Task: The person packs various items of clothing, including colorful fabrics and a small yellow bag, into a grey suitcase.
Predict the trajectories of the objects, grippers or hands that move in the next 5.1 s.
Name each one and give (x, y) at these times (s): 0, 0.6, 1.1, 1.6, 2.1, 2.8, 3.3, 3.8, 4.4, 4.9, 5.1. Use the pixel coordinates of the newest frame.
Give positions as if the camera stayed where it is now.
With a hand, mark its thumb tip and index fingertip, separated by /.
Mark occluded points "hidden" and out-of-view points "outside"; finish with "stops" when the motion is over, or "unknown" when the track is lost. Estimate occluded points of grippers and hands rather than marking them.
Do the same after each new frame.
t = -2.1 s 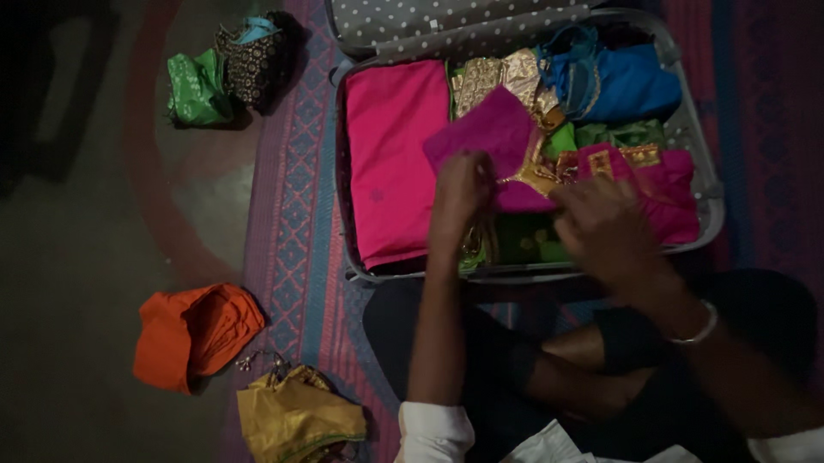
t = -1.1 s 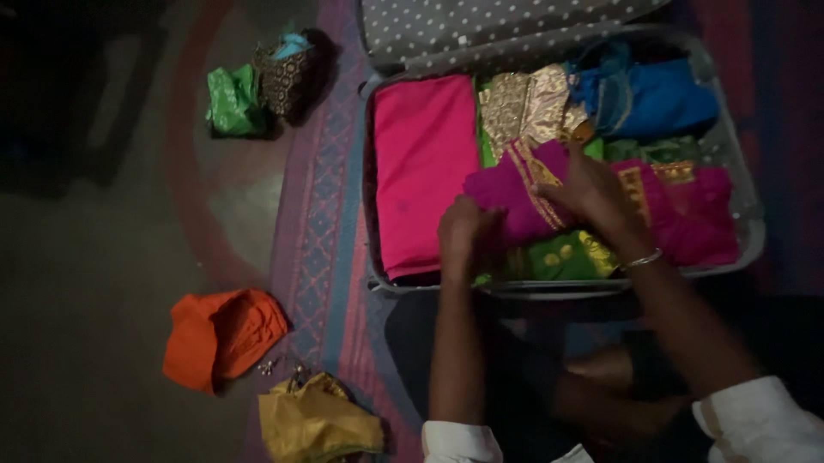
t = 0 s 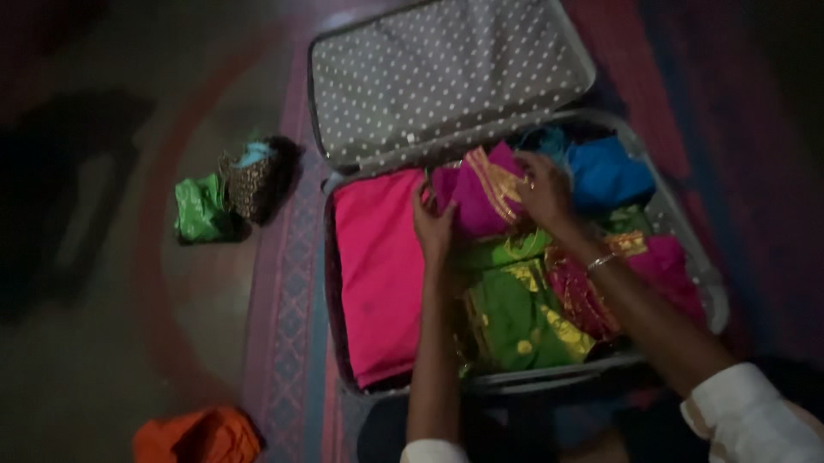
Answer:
purple blouse with gold trim: (479, 193) (479, 177) (480, 179) (486, 176) (500, 176) stops
orange blouse: (196, 439) (196, 439) (196, 439) (196, 439) (196, 439) (190, 430) (160, 396) (508, 245) (506, 271) (517, 266) (522, 265)
left hand: (455, 203)/(429, 182) (479, 180)/(465, 154) (481, 185)/(467, 157) (480, 218)/(458, 199) (252, 413)/(254, 409) (112, 434)/(101, 427) (63, 392)/(57, 375) (399, 221)/(406, 206) (459, 241)/(458, 237) (488, 224)/(487, 218) (478, 227)/(489, 233)
right hand: (517, 184)/(518, 156) (485, 183)/(478, 153) (487, 183)/(480, 150) (480, 197)/(467, 162) (396, 319)/(386, 308) (514, 283)/(514, 279) (437, 351)/(442, 291) (592, 249)/(592, 223) (544, 258)/(567, 230) (519, 231)/(522, 244) (525, 237)/(521, 247)

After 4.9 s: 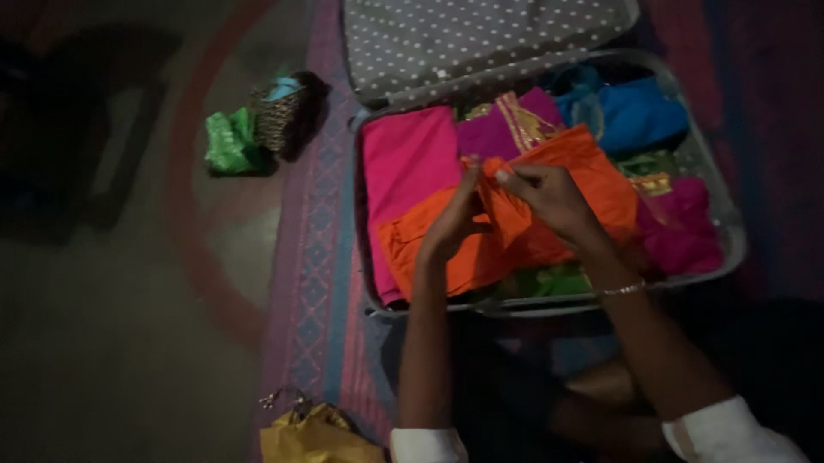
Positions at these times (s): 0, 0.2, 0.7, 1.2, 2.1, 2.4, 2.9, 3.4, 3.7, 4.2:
left hand: (476, 173)/(480, 169) (469, 177)/(482, 186) (458, 176)/(459, 155) (476, 174)/(502, 147) (446, 236)/(437, 202) (437, 230)/(429, 201) (416, 251)/(385, 249) (404, 243)/(391, 233) (397, 239)/(389, 225) (399, 238)/(395, 222)
right hand: (505, 178)/(510, 192) (513, 184)/(509, 196) (573, 205)/(575, 188) (497, 228)/(537, 160) (488, 226)/(493, 188) (510, 213)/(532, 171) (542, 179)/(558, 146) (511, 193)/(513, 161) (471, 239)/(466, 204) (461, 251)/(458, 216)

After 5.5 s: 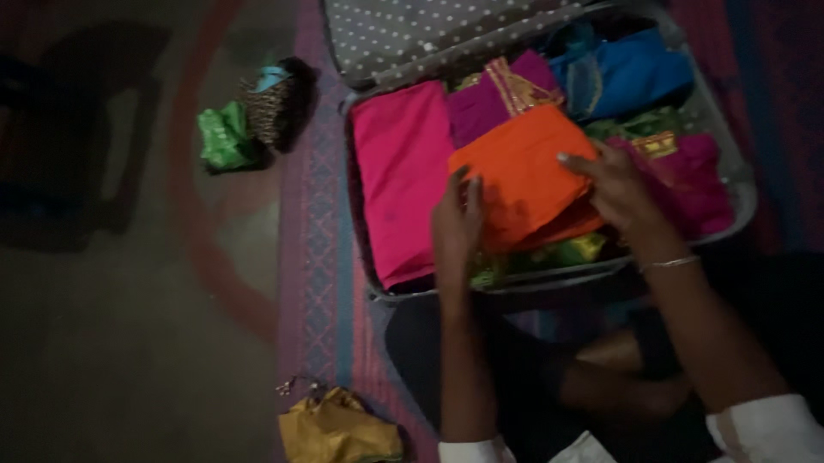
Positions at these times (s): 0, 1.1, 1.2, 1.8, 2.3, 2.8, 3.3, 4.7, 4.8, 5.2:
orange blouse: (525, 177) (522, 177) (521, 180) (614, 164) (611, 173) (604, 182) (613, 181) stops
yellow blouse with tassels: (337, 430) (337, 430) (337, 430) (337, 430) (337, 430) (337, 430) (337, 430) (337, 430) (337, 430) (322, 411)
left hand: (478, 184)/(465, 172) (492, 180)/(480, 181) (500, 185)/(501, 185) (570, 203)/(571, 194) (580, 194)/(562, 177) (622, 154)/(597, 123) (626, 151)/(601, 122) (335, 253)/(327, 232) (281, 322)/(274, 306) (254, 409)/(246, 405)
right hand: (566, 156)/(562, 144) (576, 189)/(583, 192) (590, 182)/(596, 185) (681, 143)/(685, 87) (632, 151)/(651, 104) (619, 159)/(633, 115) (629, 151)/(646, 107) (436, 221)/(440, 213) (391, 240)/(393, 234) (262, 364)/(258, 353)

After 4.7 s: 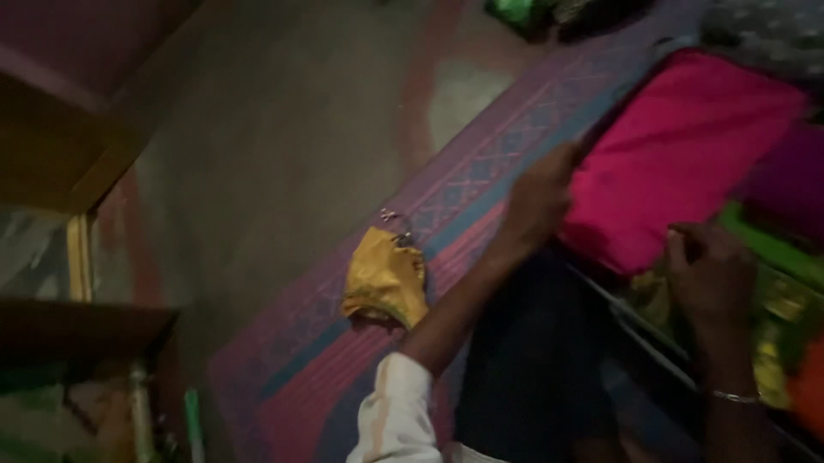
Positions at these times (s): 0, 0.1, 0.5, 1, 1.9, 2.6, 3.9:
yellow blouse with tassels: (385, 277) (385, 277) (402, 268) (399, 265) (631, 131) outside outside
left hand: (570, 175)/(582, 152) (465, 184)/(471, 168) (371, 220)/(368, 211) (357, 226)/(348, 221) (563, 143)/(567, 115) outside outside
right hand: (674, 233)/(682, 230) (614, 209)/(619, 205) (412, 198)/(413, 187) (390, 241)/(392, 227) (472, 150)/(467, 141) outside outside

